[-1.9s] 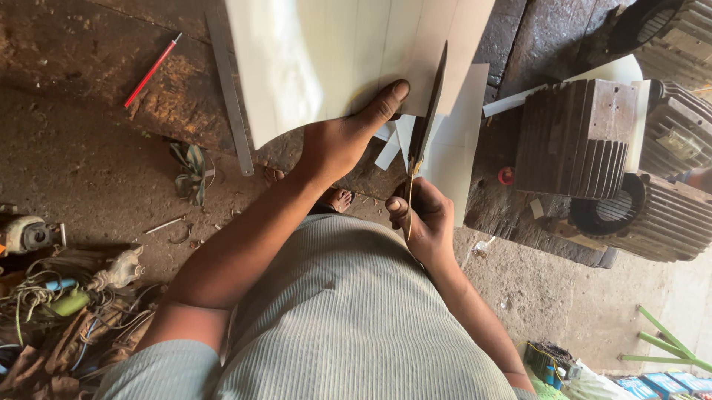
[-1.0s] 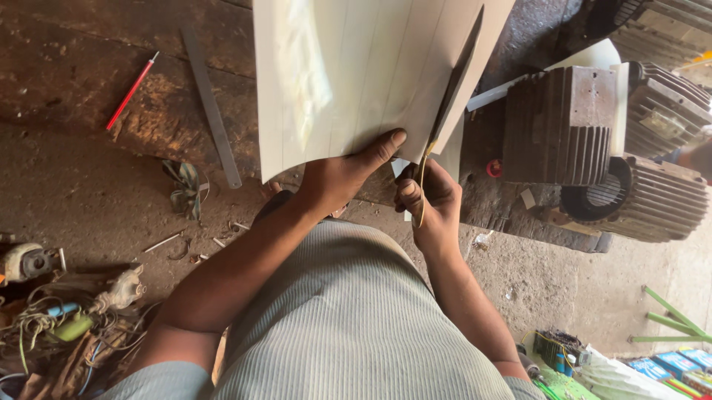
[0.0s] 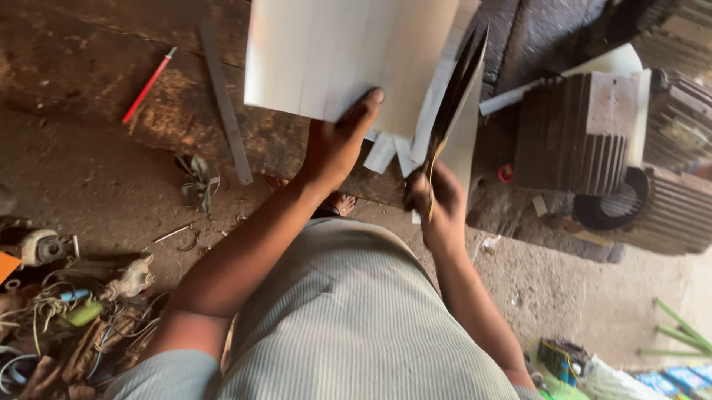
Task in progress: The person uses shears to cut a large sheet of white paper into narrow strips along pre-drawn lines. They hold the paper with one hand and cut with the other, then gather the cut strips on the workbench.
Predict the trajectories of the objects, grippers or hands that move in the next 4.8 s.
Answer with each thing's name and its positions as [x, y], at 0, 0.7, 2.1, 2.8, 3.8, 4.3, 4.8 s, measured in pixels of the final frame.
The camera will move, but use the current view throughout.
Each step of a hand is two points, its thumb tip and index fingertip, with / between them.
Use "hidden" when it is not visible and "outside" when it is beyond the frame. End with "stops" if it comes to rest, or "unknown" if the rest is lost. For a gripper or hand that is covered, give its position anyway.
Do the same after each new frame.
large shears with brass handles: [439, 139] [400, 168] [428, 151] [445, 134] [403, 166] [403, 167] [414, 156]
white lined paper sheet: [347, 53] [353, 51] [386, 61] [404, 70] [373, 44] [377, 46] [388, 50]
left hand: [380, 102]/[379, 101] [394, 83]/[397, 63] [390, 117]/[374, 125] [388, 137]/[387, 126] [387, 80]/[386, 66] [390, 85]/[391, 71] [395, 98]/[395, 79]
right hand: [419, 181]/[409, 181] [380, 217]/[382, 210] [399, 192]/[400, 190] [414, 173]/[407, 172] [386, 218]/[379, 207] [383, 216]/[380, 207] [390, 203]/[388, 197]

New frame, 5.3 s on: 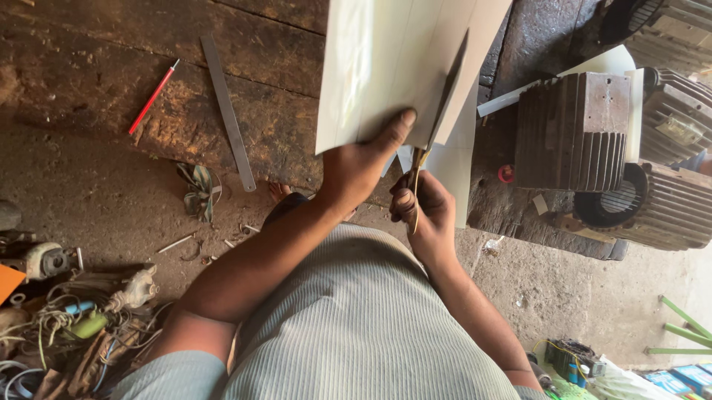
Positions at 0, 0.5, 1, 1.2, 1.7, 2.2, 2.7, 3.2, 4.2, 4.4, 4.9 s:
large shears with brass handles: [425, 149] [432, 144] [441, 133] [456, 122] [444, 121] [372, 163] [368, 172] [365, 167] [389, 165] [389, 166] [397, 151]
white lined paper sheet: [403, 64] [405, 65] [412, 73] [418, 78] [363, 49] [349, 29] [341, 37] [334, 47] [377, 79] [381, 85] [381, 91]
left hand: [405, 124]/[403, 109] [406, 132]/[404, 122] [408, 142]/[404, 132] [411, 149]/[407, 138] [369, 118]/[368, 106] [361, 65]/[369, 59] [350, 70]/[358, 66] [327, 97]/[332, 85] [348, 150]/[352, 141] [350, 149]/[353, 144] [348, 155]/[352, 148]
right hand: [398, 195]/[395, 192] [403, 185]/[401, 185] [410, 176]/[407, 173] [428, 164]/[418, 162] [419, 160]/[411, 164] [351, 216]/[354, 207] [339, 214]/[348, 217] [332, 210]/[341, 209] [352, 199]/[355, 198] [349, 199]/[354, 196] [355, 182]/[358, 192]

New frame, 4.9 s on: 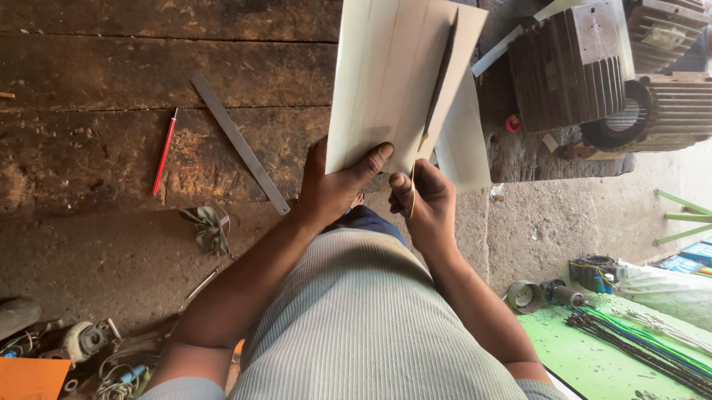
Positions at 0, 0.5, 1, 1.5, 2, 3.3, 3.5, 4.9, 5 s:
large shears with brass handles: [425, 136] [421, 123] [392, 163] [398, 155] [406, 143] [430, 126] [439, 115] [394, 167] [395, 166]
white lined paper sheet: [400, 83] [371, 52] [370, 33] [374, 37] [395, 45] [417, 72] [417, 69] [386, 50] [385, 49]
left hand: [385, 153]/[384, 145] [359, 105]/[365, 97] [370, 70]/[365, 56] [376, 76]/[371, 64] [388, 105]/[383, 94] [402, 146]/[400, 139] [406, 149]/[405, 141] [381, 75]/[376, 75] [380, 75]/[376, 73]
right hand: [395, 175]/[396, 184] [402, 161]/[398, 169] [381, 213]/[379, 206] [382, 201]/[382, 197] [385, 192]/[384, 189] [403, 167]/[398, 172] [413, 155]/[405, 162] [383, 214]/[383, 209] [382, 214]/[383, 211]

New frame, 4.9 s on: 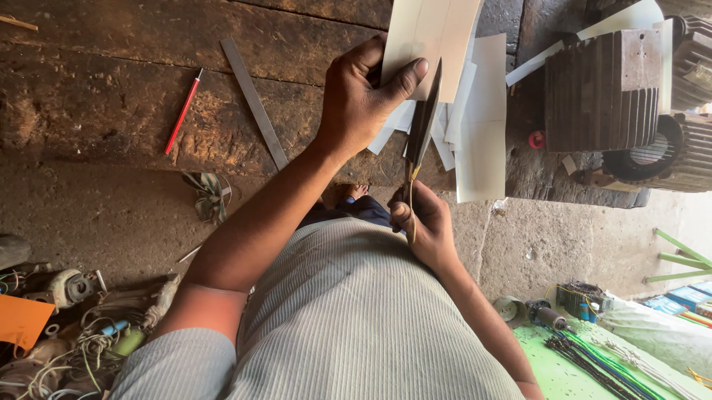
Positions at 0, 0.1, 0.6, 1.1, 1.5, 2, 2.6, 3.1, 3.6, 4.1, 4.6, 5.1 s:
large shears with brass handles: [414, 164] [414, 164] [422, 156] [432, 147] [446, 138] [463, 126] [483, 102] [460, 145] [454, 151] [467, 137] [481, 118] [459, 128]
white lined paper sheet: [432, 42] [431, 41] [442, 51] [452, 59] [467, 60] [478, 74] [478, 75] [477, 17] [510, 23] [511, 27] [527, 29] [485, 38]
left hand: [422, 67]/[415, 67] [421, 68]/[416, 65] [429, 91]/[428, 81] [435, 111]/[432, 104] [441, 127]/[437, 117] [448, 138]/[445, 130] [437, 124]/[436, 97] [445, 64]/[438, 16] [475, 64]/[473, 10] [475, 85]/[473, 31] [483, 101]/[481, 49] [468, 10]/[460, 21]
right hand: [395, 210]/[394, 205] [395, 210]/[394, 207] [397, 196]/[398, 197] [403, 186]/[402, 185] [419, 175]/[413, 177] [434, 159]/[425, 166] [459, 133]/[445, 140] [465, 197]/[431, 180] [441, 198]/[431, 189] [451, 181]/[442, 176] [462, 162]/[452, 160] [442, 175]/[438, 175]

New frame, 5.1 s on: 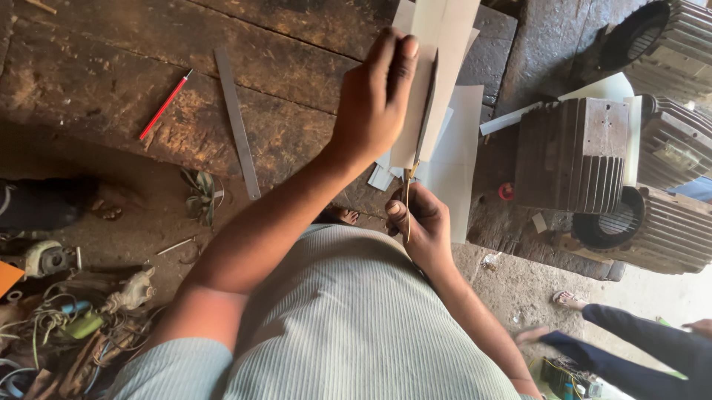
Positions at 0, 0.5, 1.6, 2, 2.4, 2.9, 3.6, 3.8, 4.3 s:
large shears with brass handles: [415, 162] [415, 164] [429, 158] [449, 191] [452, 187] [447, 199] [370, 179] [357, 167] [408, 177]
white lined paper sheet: [432, 78] [427, 100] [422, 141] hidden hidden hidden hidden hidden hidden
white lined paper sheet: [405, 22] [405, 22] [405, 22] [420, 81] [424, 80] [391, 65] [338, 62] [330, 61] [272, 47]
pile of narrow white paper strips: [385, 171] [385, 171] [385, 171] [385, 171] [385, 171] [418, 110] [399, 81] [392, 79] [398, 156]
left hand: [414, 50]/[411, 59] [412, 78]/[407, 84] [418, 111]/[413, 121] [381, 146]/[372, 117] [402, 156]/[399, 118] [361, 124]/[355, 92] [334, 93]/[331, 58] [289, 75]/[239, 24] [207, 41]/[199, 30]
right hand: [391, 204]/[392, 204] [388, 203]/[391, 203] [413, 189]/[405, 198] [431, 210]/[440, 228] [435, 214]/[447, 219] [429, 219]/[440, 230] [364, 208]/[373, 210] [350, 195]/[358, 199] [392, 193]/[398, 212]

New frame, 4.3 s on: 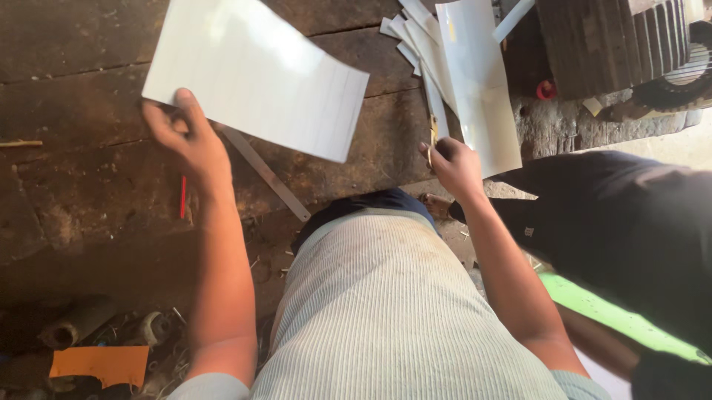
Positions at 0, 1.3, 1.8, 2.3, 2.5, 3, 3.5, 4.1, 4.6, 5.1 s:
large shears with brass handles: [433, 122] [417, 66] [420, 160] [425, 156] [433, 149] [440, 138] [451, 135] [468, 120] [478, 104] [454, 151]
white lined paper sheet: [256, 78] [335, 85] [243, 22] [231, 34] [266, 25] [293, 28] [325, 24] [344, 32] [350, 46] [340, 6]
left hand: [185, 98]/[171, 89] [373, 124]/[379, 122] [386, 54]/[383, 32] [391, 55]/[389, 37] [403, 67]/[400, 40] [419, 88]/[409, 45] [430, 110]/[423, 58] [434, 130]/[427, 86] [426, 130]/[426, 113] [417, 57]/[415, 42]
right hand: [424, 146]/[438, 161] [396, 115]/[399, 109] [415, 218]/[405, 194] [405, 204]/[410, 201] [417, 200]/[413, 189] [417, 186]/[418, 180] [420, 176]/[421, 171] [432, 168]/[428, 161] [443, 143]/[438, 145] [454, 202]/[428, 187]

